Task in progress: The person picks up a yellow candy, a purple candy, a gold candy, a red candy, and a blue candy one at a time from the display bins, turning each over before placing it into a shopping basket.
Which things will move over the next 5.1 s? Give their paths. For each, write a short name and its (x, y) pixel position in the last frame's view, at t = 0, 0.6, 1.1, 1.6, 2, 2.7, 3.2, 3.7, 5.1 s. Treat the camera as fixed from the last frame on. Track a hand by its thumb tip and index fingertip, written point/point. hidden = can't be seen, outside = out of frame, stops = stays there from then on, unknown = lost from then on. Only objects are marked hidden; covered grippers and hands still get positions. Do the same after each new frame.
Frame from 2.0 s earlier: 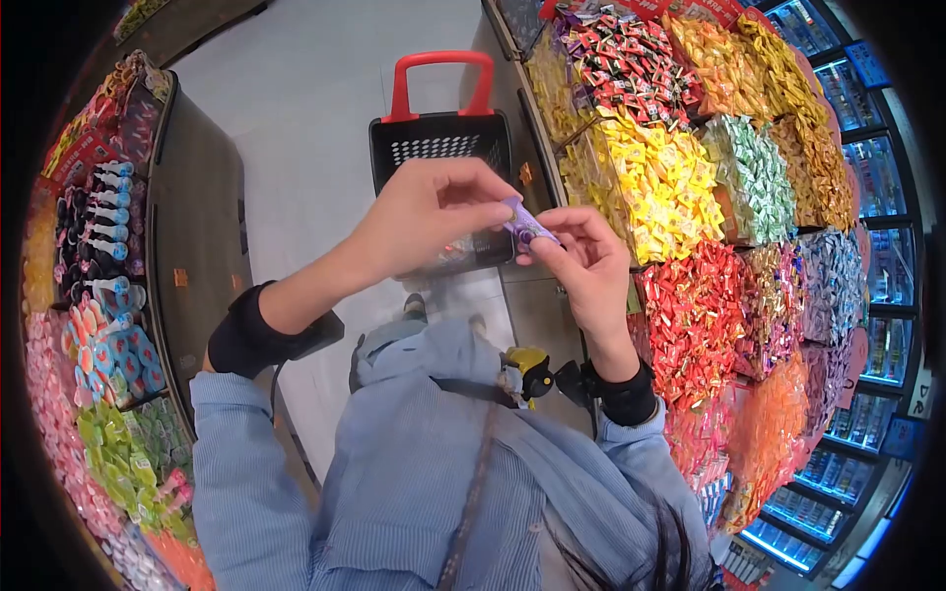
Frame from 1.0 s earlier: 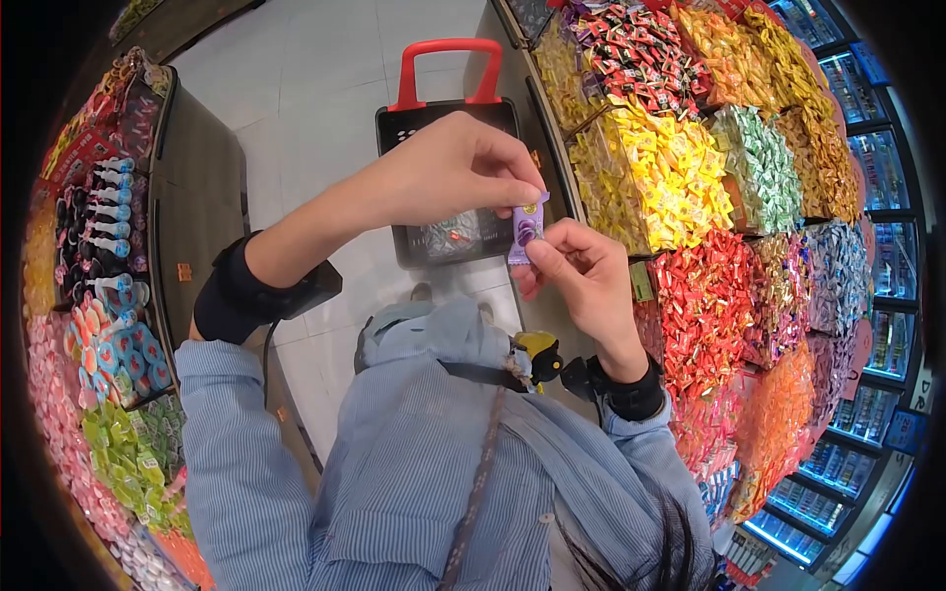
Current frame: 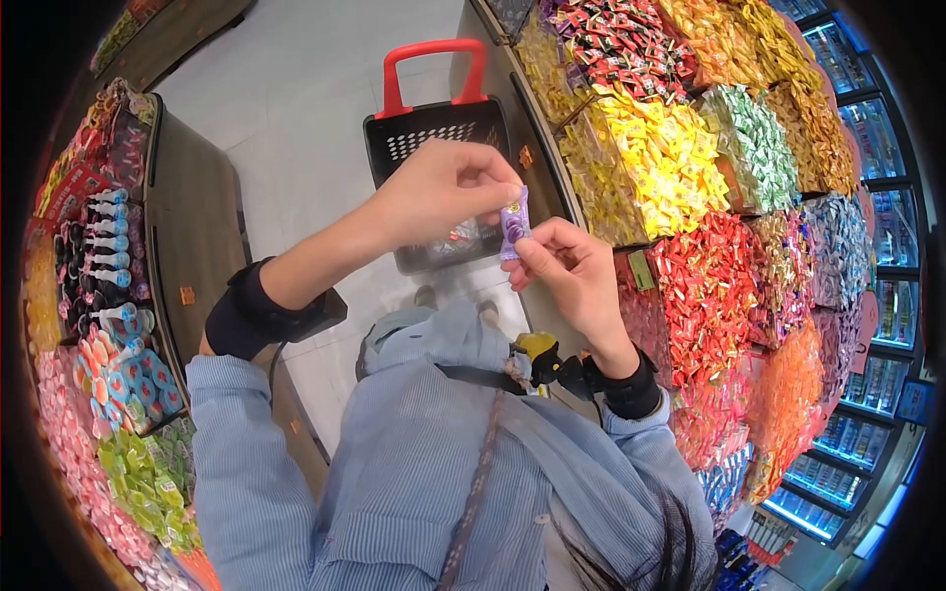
purple wrapped candy: (514, 223) (562, 225) (645, 275) (703, 311) (723, 356) (746, 418) (836, 422) (847, 381) hidden
left hand: (514, 194)/(510, 199) (557, 232)/(561, 215) (640, 282)/(642, 272) (703, 317)/(704, 305) (716, 355)/(717, 348) (727, 400)/(730, 396) (740, 407)/(740, 404) (734, 410)/(734, 406) (601, 340)/(603, 327)
right hand: (520, 246)/(516, 250) (563, 249)/(558, 255) (643, 296)/(633, 304) (706, 339)/(702, 332) (722, 369)/(734, 354) (742, 428)/(754, 423) (835, 424)/(838, 426) (844, 384)/(847, 384) (801, 321)/(804, 309)

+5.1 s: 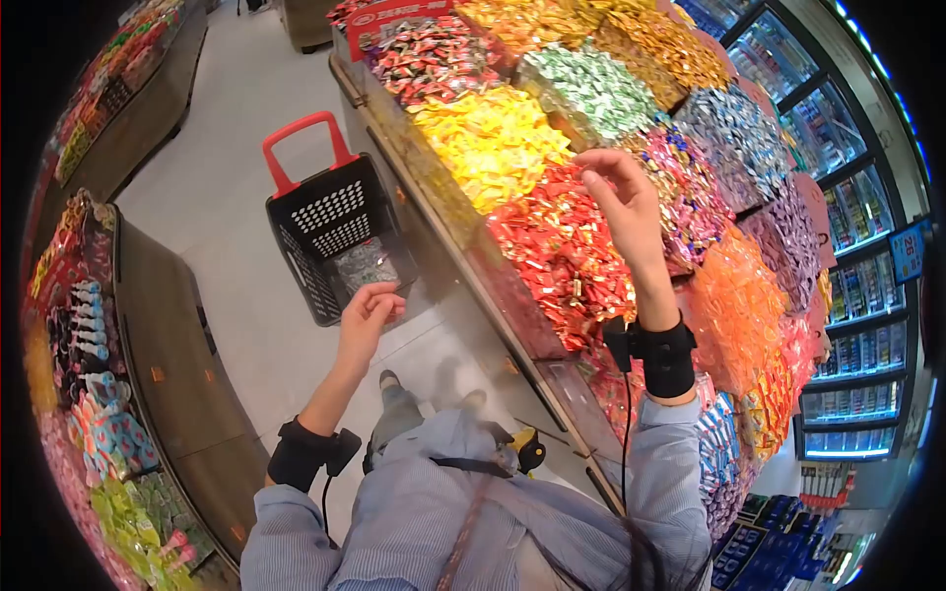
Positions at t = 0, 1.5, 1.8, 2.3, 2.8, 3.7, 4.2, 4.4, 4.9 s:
purple wrapped candy: hidden hidden hidden (374, 253) (374, 253) (373, 257) (353, 235) (331, 208) (285, 167)
left hand: (389, 299)/(393, 289) (300, 241)/(305, 242) (303, 254)/(307, 254) (314, 268)/(317, 269) (326, 278)/(328, 277) (333, 288)/(334, 283) (320, 261)/(321, 257) (306, 243)/(308, 239) (287, 186)/(287, 176)
right hand: (584, 177)/(581, 163) (368, 256)/(369, 258) (368, 273)/(368, 273) (371, 268)/(372, 269) (377, 266)/(375, 263) (373, 267)/(372, 264) (351, 238)/(354, 240) (334, 214)/(334, 216) (301, 174)/(301, 178)

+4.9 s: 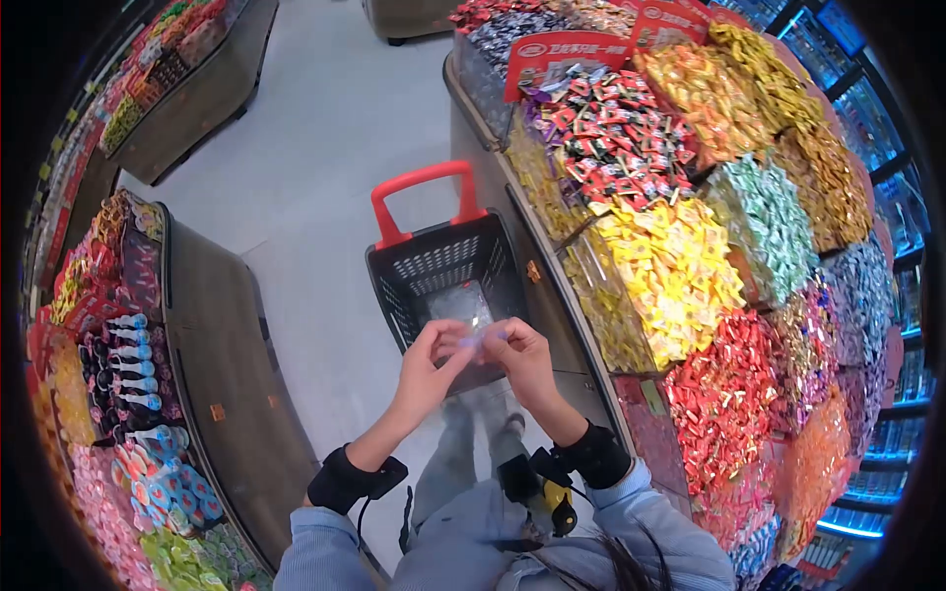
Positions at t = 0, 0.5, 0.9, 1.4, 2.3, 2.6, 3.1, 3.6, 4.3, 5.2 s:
purple wrapped candy: (477, 340) (648, 494) (698, 567) outside outside outside outside (797, 560) (875, 439) hidden
left hand: (469, 352)/(465, 330) (636, 480)/(634, 468) (701, 552)/(696, 549) outside/(680, 590) outside outside outside (795, 557)/(796, 551) (874, 446)/(878, 434) (891, 460)/(894, 455)
right hand: (491, 337)/(490, 341) (639, 486)/(640, 483) (686, 556)/(685, 550) outside outside outside outside outside/(745, 590) (761, 578)/(760, 575) (760, 574)/(759, 572)

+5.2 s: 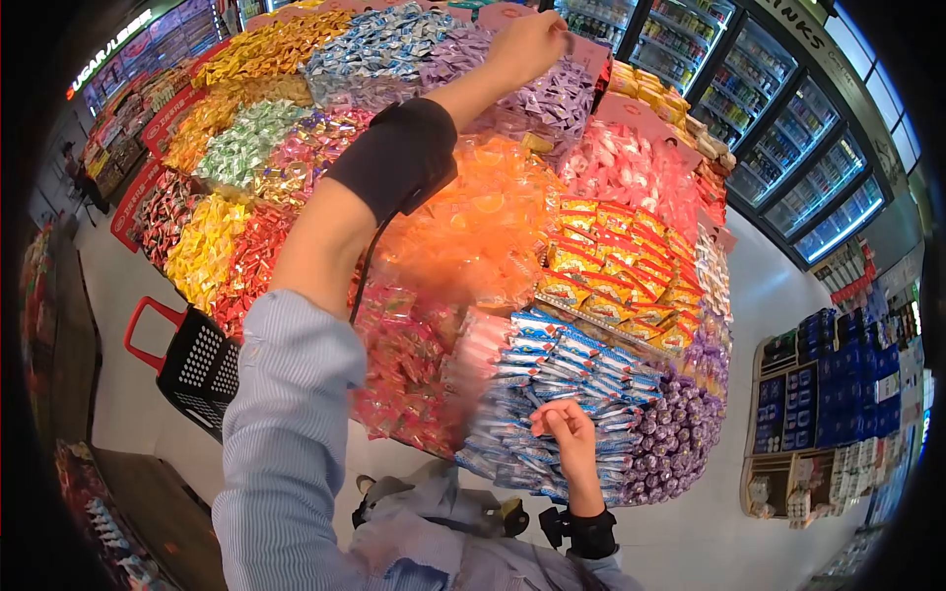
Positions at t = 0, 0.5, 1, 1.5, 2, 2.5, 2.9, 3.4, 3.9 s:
left hand: (560, 38)/(560, 30) (261, 218)/(266, 199) (182, 436)/(179, 426) (175, 486)/(173, 479) (154, 449)/(153, 444) (165, 415)/(168, 414) (180, 415)/(182, 413) (196, 423)/(198, 422) (217, 416)/(218, 414)
right hand: (545, 412)/(537, 411) (433, 431)/(426, 431) (285, 448)/(285, 449) (211, 445)/(215, 447) (182, 396)/(185, 400) (213, 389)/(215, 391) (236, 402)/(236, 402) (250, 395)/(251, 396) (263, 388)/(265, 387)

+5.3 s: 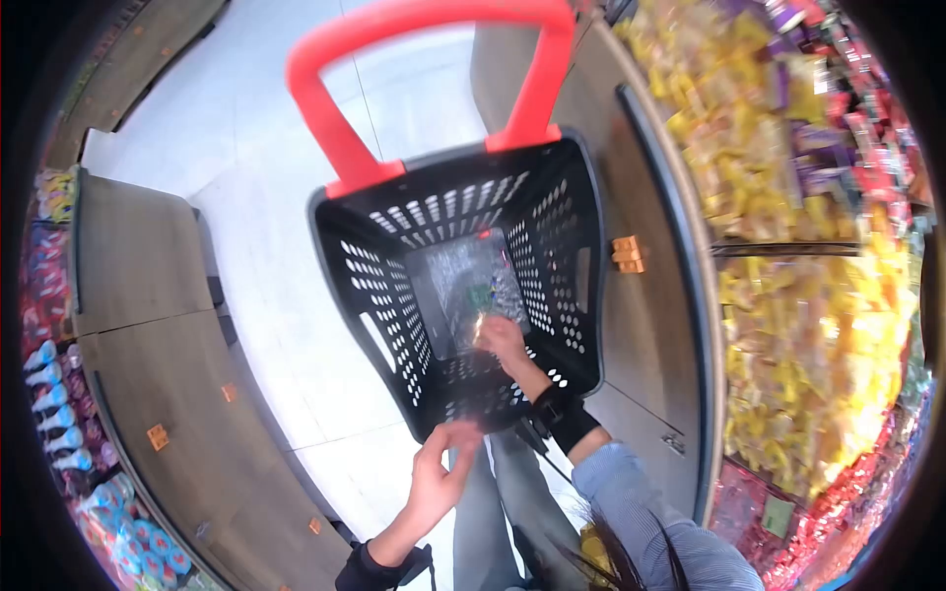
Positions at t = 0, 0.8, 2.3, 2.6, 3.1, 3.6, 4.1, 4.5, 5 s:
gold wrapped candy: (480, 328) hidden hidden hidden hidden hidden (885, 481) hidden hidden

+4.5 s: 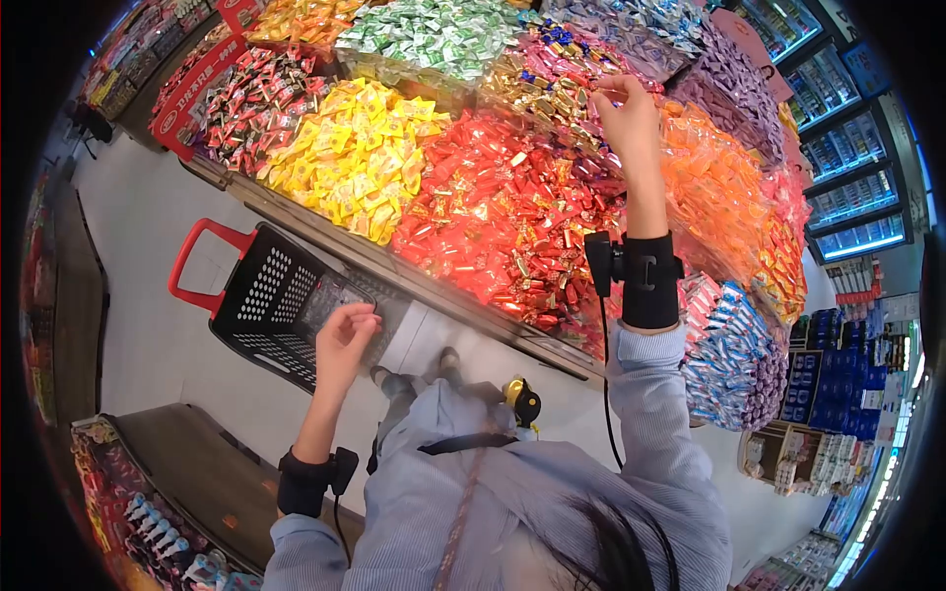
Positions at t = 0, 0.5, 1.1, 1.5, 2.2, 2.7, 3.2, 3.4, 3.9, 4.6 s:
gold wrapped candy: hidden hidden (524, 261) (543, 257) (488, 257) (470, 228) (490, 216) (486, 221) (491, 223) (514, 58)
left hand: (371, 322)/(371, 309) (290, 355)/(292, 346) (393, 335)/(394, 325) (433, 328)/(434, 316) (469, 273)/(469, 239) (449, 244)/(453, 214) (466, 231)/(471, 201) (469, 234)/(470, 207) (473, 233)/(479, 211) (516, 63)/(512, 55)
right hand: (598, 95)/(603, 87) (402, 287)/(400, 277) (526, 271)/(531, 263) (544, 262)/(549, 251) (491, 270)/(504, 239) (479, 245)/(485, 215) (498, 227)/(500, 204) (500, 233)/(502, 209) (501, 234)/(504, 213) (543, 240)/(542, 226)

